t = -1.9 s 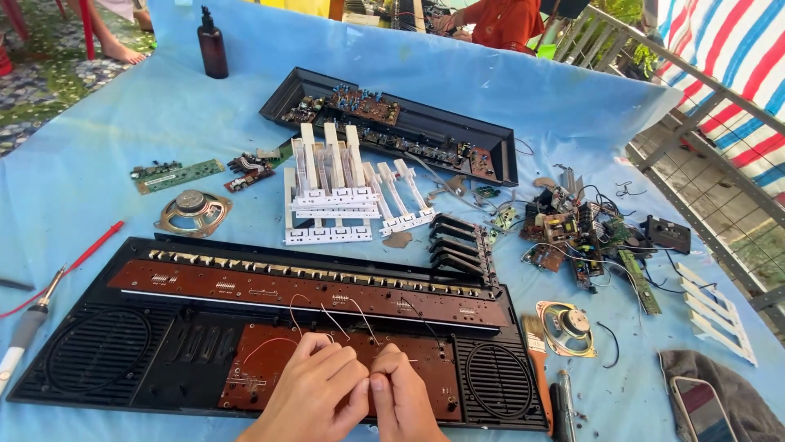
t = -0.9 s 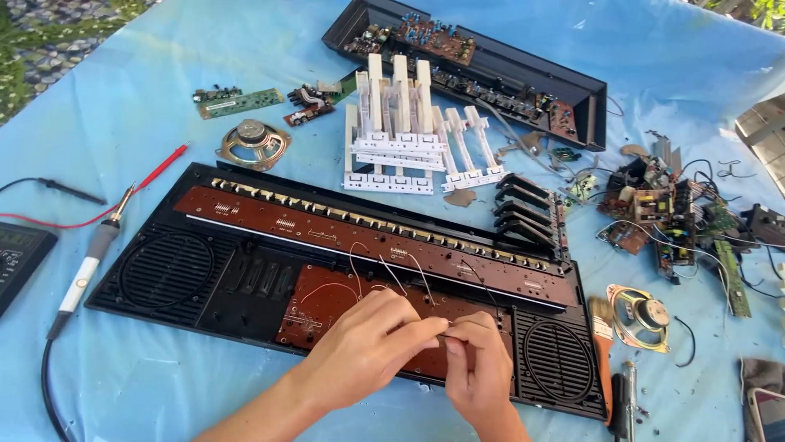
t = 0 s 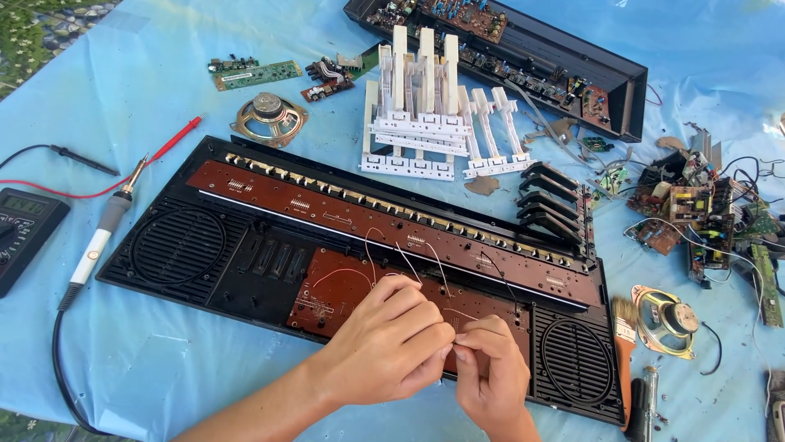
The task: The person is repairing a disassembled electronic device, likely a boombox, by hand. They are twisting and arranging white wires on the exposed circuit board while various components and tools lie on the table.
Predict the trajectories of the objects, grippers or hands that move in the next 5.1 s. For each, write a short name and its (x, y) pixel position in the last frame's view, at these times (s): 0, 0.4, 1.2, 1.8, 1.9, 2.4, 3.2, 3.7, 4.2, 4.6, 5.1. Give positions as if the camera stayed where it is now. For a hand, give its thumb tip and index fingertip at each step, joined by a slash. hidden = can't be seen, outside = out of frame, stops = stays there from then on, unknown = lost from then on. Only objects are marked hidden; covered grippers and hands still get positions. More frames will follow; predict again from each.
short thin black wire: (454, 344) (451, 358) (456, 387) (454, 385) (454, 383) (452, 414) (433, 373) (445, 344) (468, 350) (476, 381) (477, 408)
left hand: (443, 332)/(437, 340) (445, 352)/(433, 361) (451, 385)/(445, 396) (443, 374)/(436, 390) (442, 374)/(435, 389) (442, 416)/(452, 400) (425, 359)/(433, 357) (439, 335)/(444, 334) (462, 356)/(460, 352) (476, 389)/(475, 377) (472, 396)/(461, 389)
right hand: (462, 348)/(462, 340) (455, 364)/(457, 355) (442, 382)/(462, 388) (470, 382)/(469, 386) (473, 387)/(469, 387) (457, 354)/(462, 379) unknown

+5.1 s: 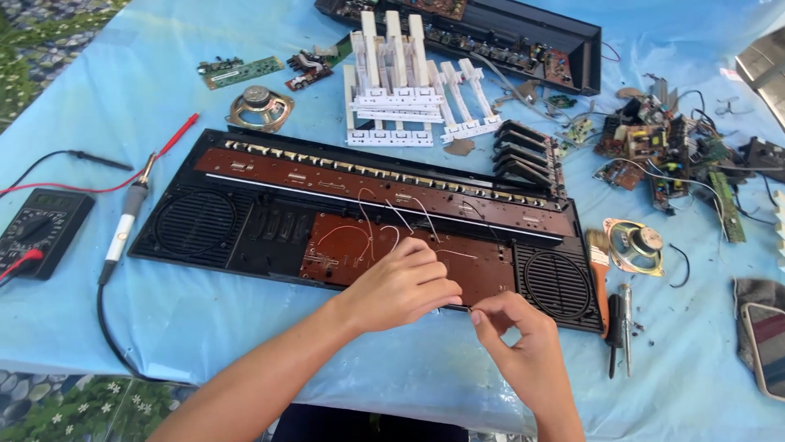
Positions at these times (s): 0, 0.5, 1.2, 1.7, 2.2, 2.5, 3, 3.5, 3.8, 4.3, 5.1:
short thin black wire: (467, 308) (468, 315) (509, 349) (500, 344) (502, 336) (494, 351) (476, 325) (437, 232) (443, 250) (462, 270) (460, 272)
left hand: (461, 297)/(452, 293) (465, 313)/(455, 306) (398, 370)/(381, 338) (271, 390)/(277, 365) (260, 376)/(281, 357) (320, 355)/(331, 348) (411, 224)/(416, 220) (418, 229)/(427, 229) (424, 245)/(431, 249) (456, 276)/(448, 274) (448, 277)/(448, 276)
right hand: (475, 315)/(472, 322) (471, 321)/(468, 327) (506, 356)/(504, 380) (504, 350)/(495, 356) (499, 351)/(496, 356) (499, 355)/(493, 359) (476, 325)/(467, 325) (447, 238)/(443, 232) (451, 260)/(447, 253) (471, 275)/(468, 273) (468, 275)/(466, 271)

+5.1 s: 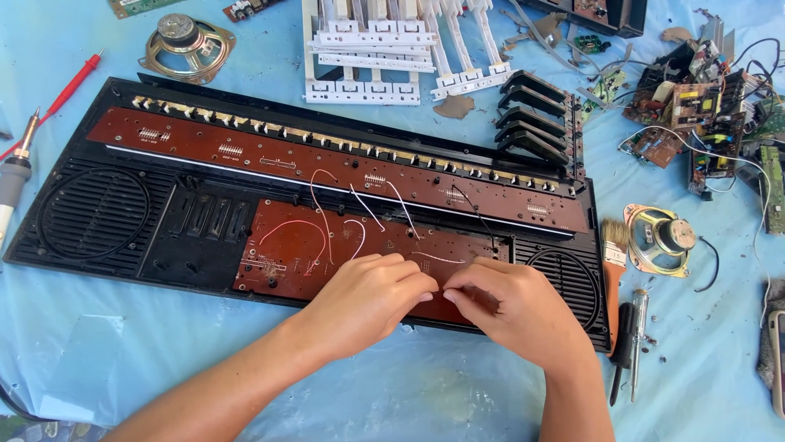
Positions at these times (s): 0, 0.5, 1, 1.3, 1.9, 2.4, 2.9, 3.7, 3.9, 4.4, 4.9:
short thin black wire: (440, 290) (435, 291) (437, 290) (437, 289) (434, 288) (431, 299) (440, 295) (426, 292) (418, 292) (404, 289) (406, 284)
left hand: (425, 295)/(425, 294) (421, 294)/(425, 293) (426, 293)/(428, 291) (426, 291)/(427, 290) (423, 289)/(421, 290) (424, 298)/(413, 300) (424, 296)/(410, 297) (397, 289)/(385, 294) (403, 317)/(367, 322) (418, 370)/(399, 316) (405, 359)/(401, 319)
right hand: (449, 296)/(448, 291) (447, 296)/(447, 294) (448, 296)/(446, 293) (448, 295)/(447, 292) (447, 296)/(446, 294) (435, 305)/(444, 301) (455, 300)/(457, 302) (440, 295)/(436, 290) (433, 289)/(428, 290) (420, 286)/(413, 286) (420, 287)/(418, 283)

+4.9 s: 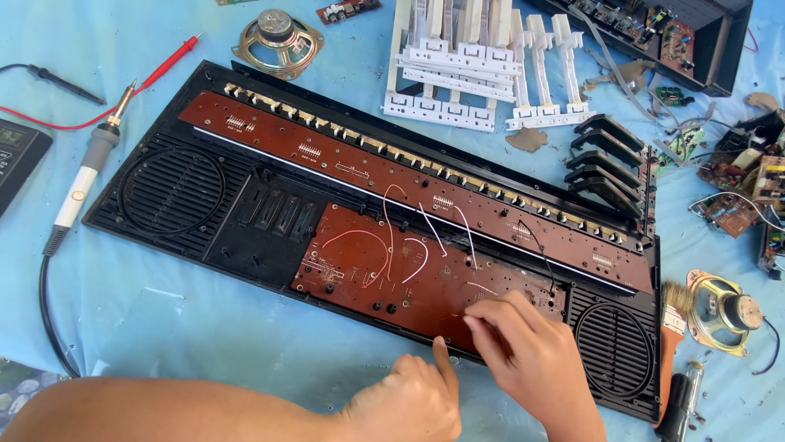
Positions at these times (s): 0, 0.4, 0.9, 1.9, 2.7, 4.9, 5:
short thin black wire: (460, 316) (449, 341) (496, 348) (482, 331) (484, 329) (457, 313) (462, 315)
left hand: (441, 388)/(442, 347) (449, 415)/(436, 348) (428, 415)/(413, 420) (460, 426)/(416, 415) (467, 419)/(429, 399) outside/(402, 439) (452, 425)/(421, 419)
right hand: (474, 321)/(473, 317) (464, 342)/(465, 335) (510, 343)/(508, 342) (495, 327)/(499, 333) (497, 326)/(500, 334) (476, 314)/(467, 305) (482, 313)/(475, 305)

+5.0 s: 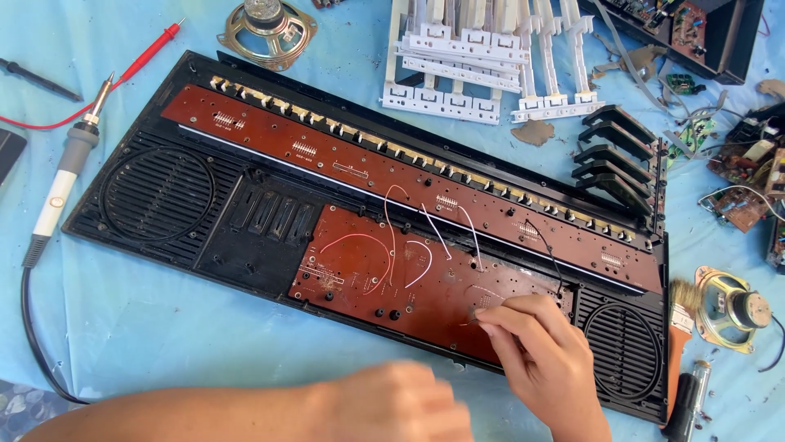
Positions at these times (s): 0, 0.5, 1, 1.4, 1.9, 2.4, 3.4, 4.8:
short thin black wire: (471, 323) (472, 322) (471, 319) (461, 321) (464, 316) (459, 320) (455, 320) (453, 332)
left hand: (462, 441)/(429, 432) (446, 305)/(436, 328) (419, 302)/(419, 332) (421, 414)/(416, 427) (376, 335)/(398, 353) (392, 337)/(406, 356) (391, 332)/(403, 354) (413, 327)/(425, 341)
right hand: (492, 320)/(485, 313) (487, 320)/(484, 318) (487, 321)/(480, 317) (475, 323)/(466, 319) (484, 317)/(473, 311) (477, 321)/(463, 315) (467, 319)/(460, 315) (459, 341)/(456, 334)

